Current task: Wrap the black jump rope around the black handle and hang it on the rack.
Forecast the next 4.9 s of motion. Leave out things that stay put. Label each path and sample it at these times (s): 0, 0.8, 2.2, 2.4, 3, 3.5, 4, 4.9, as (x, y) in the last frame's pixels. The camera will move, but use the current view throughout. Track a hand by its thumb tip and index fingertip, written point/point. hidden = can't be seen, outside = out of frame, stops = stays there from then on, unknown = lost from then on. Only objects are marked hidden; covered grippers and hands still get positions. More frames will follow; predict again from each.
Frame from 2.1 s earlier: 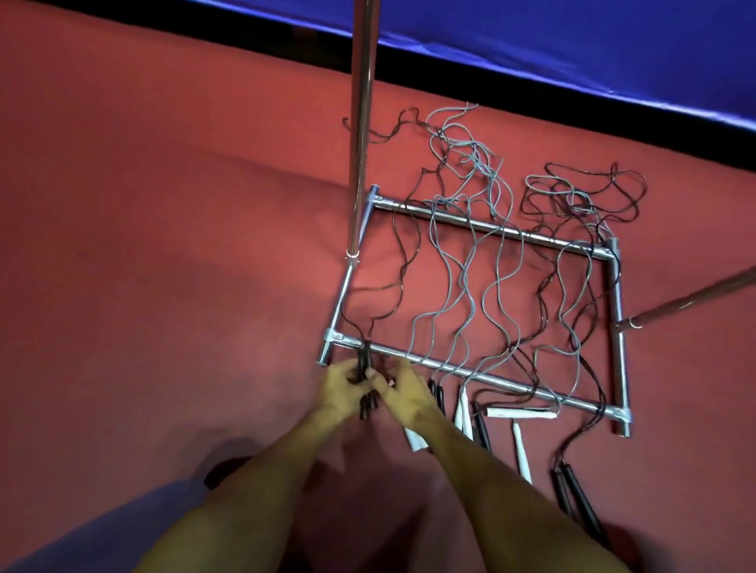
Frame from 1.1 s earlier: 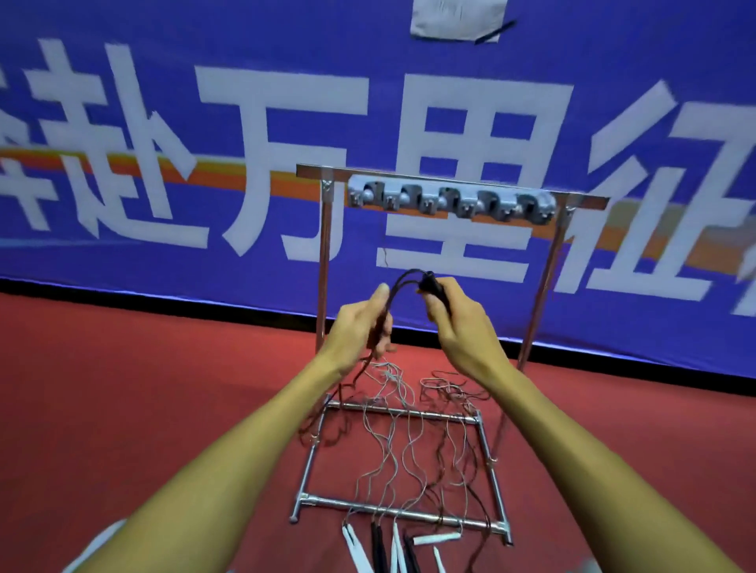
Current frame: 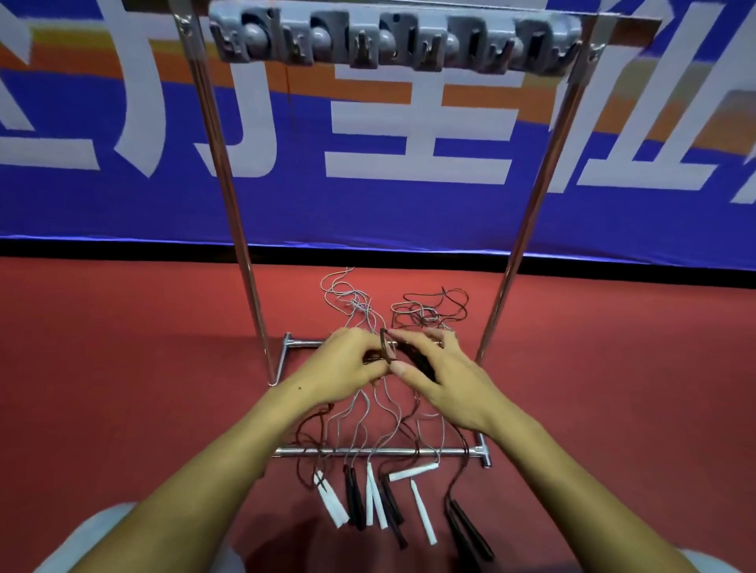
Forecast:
black jump rope with black handles: (409, 353) (411, 360) (399, 346) (401, 348) (532, 318) (418, 329) (546, 298) (404, 361)
left hand: (385, 365)/(386, 371) (382, 353)/(375, 365) (382, 341)/(375, 360) (381, 353)/(372, 359) (325, 334)/(313, 360) (389, 342)/(361, 352) (320, 377)/(294, 402) (349, 333)/(309, 372)
right hand: (396, 363)/(393, 326) (387, 372)/(380, 363) (378, 365)/(373, 357) (379, 359)/(380, 369) (503, 303)/(503, 304) (401, 333)/(408, 355) (551, 271)/(536, 304) (388, 372)/(388, 372)

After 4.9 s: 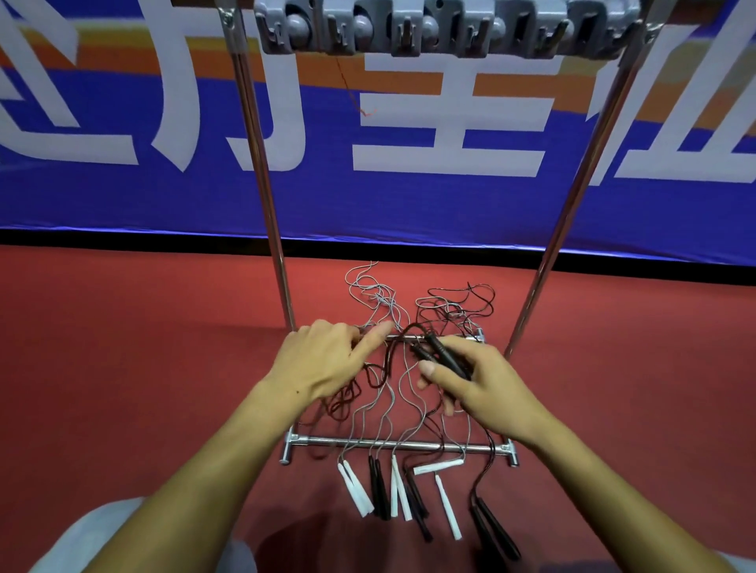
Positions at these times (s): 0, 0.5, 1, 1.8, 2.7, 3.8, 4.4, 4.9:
black jump rope with black handles: (439, 356) (428, 368) (441, 379) (429, 312) (457, 387) (433, 360) (458, 389) (438, 335)
left hand: (386, 325)/(344, 363) (414, 336)/(396, 354) (426, 357)/(425, 350) (399, 305)/(403, 298) (421, 361)/(428, 358) (415, 340)/(418, 332) (431, 353)/(442, 344) (399, 310)/(401, 307)
right hand: (425, 365)/(425, 366) (400, 385)/(420, 347) (409, 400)/(412, 365) (395, 374)/(406, 355) (458, 351)/(456, 356) (444, 337)/(443, 344) (459, 347)/(455, 344) (418, 349)/(415, 327)

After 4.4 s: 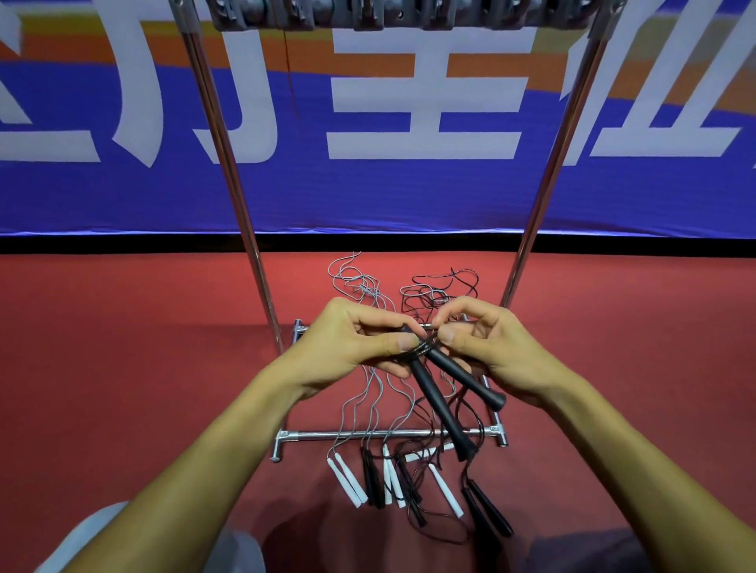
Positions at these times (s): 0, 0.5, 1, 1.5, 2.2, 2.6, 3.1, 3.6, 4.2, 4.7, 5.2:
black jump rope with black handles: (439, 376) (418, 322) (432, 321) (431, 325) (429, 326) (409, 305) (407, 312) (428, 357) (441, 375) (432, 329) (429, 323)
left hand: (410, 341)/(421, 331) (376, 299)/(379, 296) (401, 309)/(402, 303) (408, 323)/(413, 301) (408, 325)/(419, 304) (386, 305)/(392, 287) (389, 312)/(395, 296) (404, 345)/(416, 332) (412, 357)/(432, 328) (398, 322)/(414, 298) (403, 319)/(416, 299)
right hand: (439, 333)/(435, 331) (396, 338)/(393, 315) (434, 311)/(431, 331) (436, 311)/(434, 336) (434, 307)/(432, 342) (412, 346)/(411, 356) (430, 352)/(440, 343) (439, 336)/(440, 343) (447, 352)/(447, 361) (422, 340)/(412, 332) (430, 318)/(432, 360)

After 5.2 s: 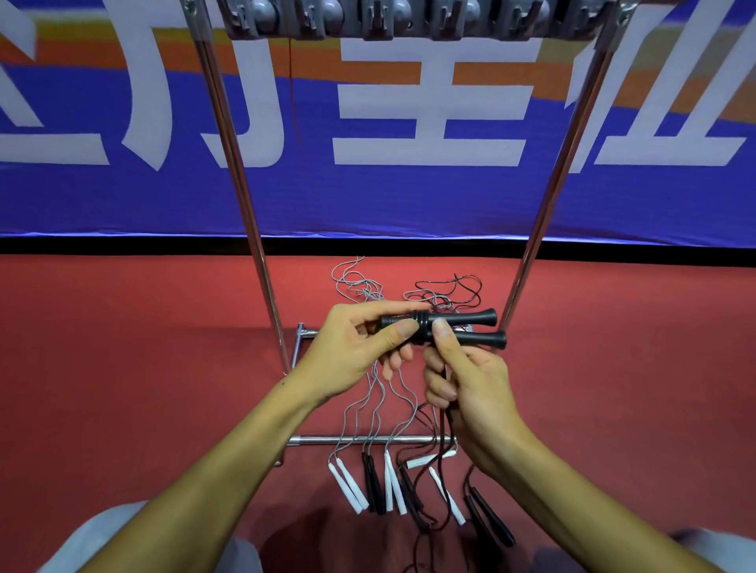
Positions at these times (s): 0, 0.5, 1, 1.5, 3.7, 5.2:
black jump rope with black handles: (435, 328) (438, 331) (440, 333) (408, 317) (442, 351) (410, 320)
left hand: (409, 325)/(422, 304) (422, 337)/(432, 303) (420, 337)/(433, 311) (391, 322)/(403, 299) (411, 342)/(436, 314) (395, 321)/(410, 308)
right hand: (437, 324)/(438, 366) (439, 320)/(444, 367) (433, 318)/(454, 377) (438, 362)/(447, 371) (442, 328)/(438, 343) (429, 366)/(434, 376)

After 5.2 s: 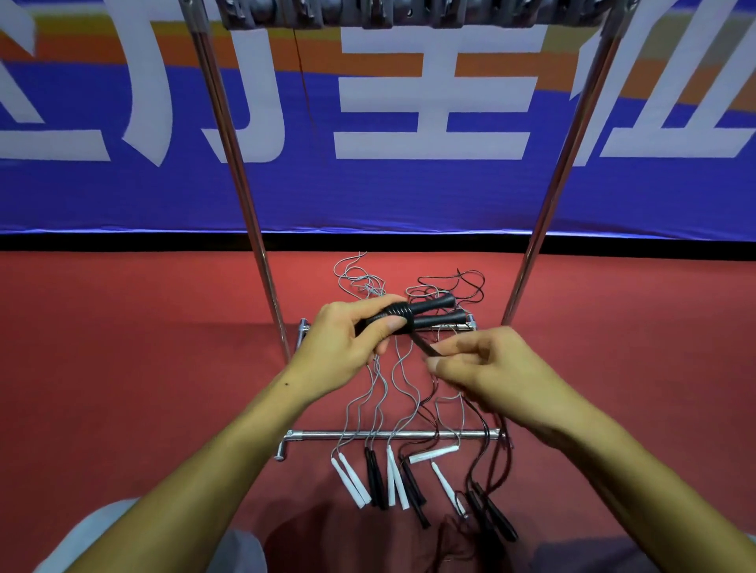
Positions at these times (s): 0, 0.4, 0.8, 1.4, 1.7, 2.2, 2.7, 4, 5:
black jump rope with black handles: (411, 315) (418, 342) (426, 382) (434, 378) (429, 342) (422, 328) (427, 330) (414, 344) (428, 408)
left hand: (395, 317)/(411, 303) (401, 335)/(421, 326) (409, 373)/(432, 362) (406, 364)/(436, 341) (397, 335)/(421, 311) (399, 327)/(413, 296) (407, 340)/(424, 305) (401, 350)/(410, 335) (408, 409)/(435, 396)
right hand: (429, 362)/(435, 372) (446, 354)/(459, 347) (442, 378)/(448, 351) (437, 355)/(443, 365) (433, 330)/(426, 341) (434, 326)/(423, 361) (438, 322)/(472, 363) (443, 362)/(435, 354) (436, 396)/(441, 386)

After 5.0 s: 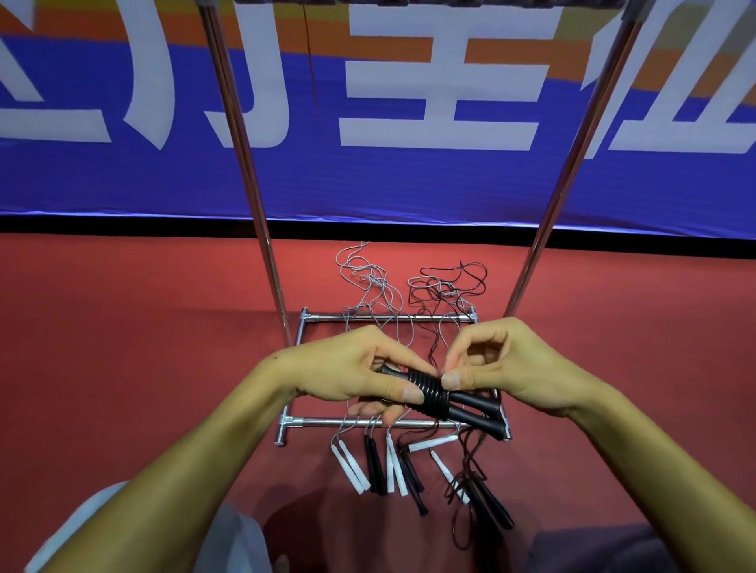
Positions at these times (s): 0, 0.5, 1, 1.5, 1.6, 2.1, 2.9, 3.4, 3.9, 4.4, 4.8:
black jump rope with black handles: (436, 396) (444, 372) (433, 323) (428, 311) (429, 311) (417, 309) (418, 325) (416, 347) (416, 360) (420, 379) (416, 381)
left hand: (416, 396)/(443, 384) (415, 375)/(447, 350) (404, 326)/(424, 297) (408, 324)/(422, 285) (410, 327)/(426, 288) (403, 325)/(425, 282) (407, 338)/(430, 299) (405, 355)/(428, 337) (403, 365)/(433, 346) (403, 381)/(439, 355) (397, 386)/(432, 360)
right hand: (444, 383)/(449, 374) (453, 352)/(457, 353) (449, 321)/(444, 317) (440, 313)/(464, 343) (439, 313)/(465, 344) (437, 337)/(440, 330) (447, 347)/(461, 339) (440, 357)/(447, 349) (437, 370)/(446, 354) (443, 389)/(453, 370) (437, 393)/(458, 369)

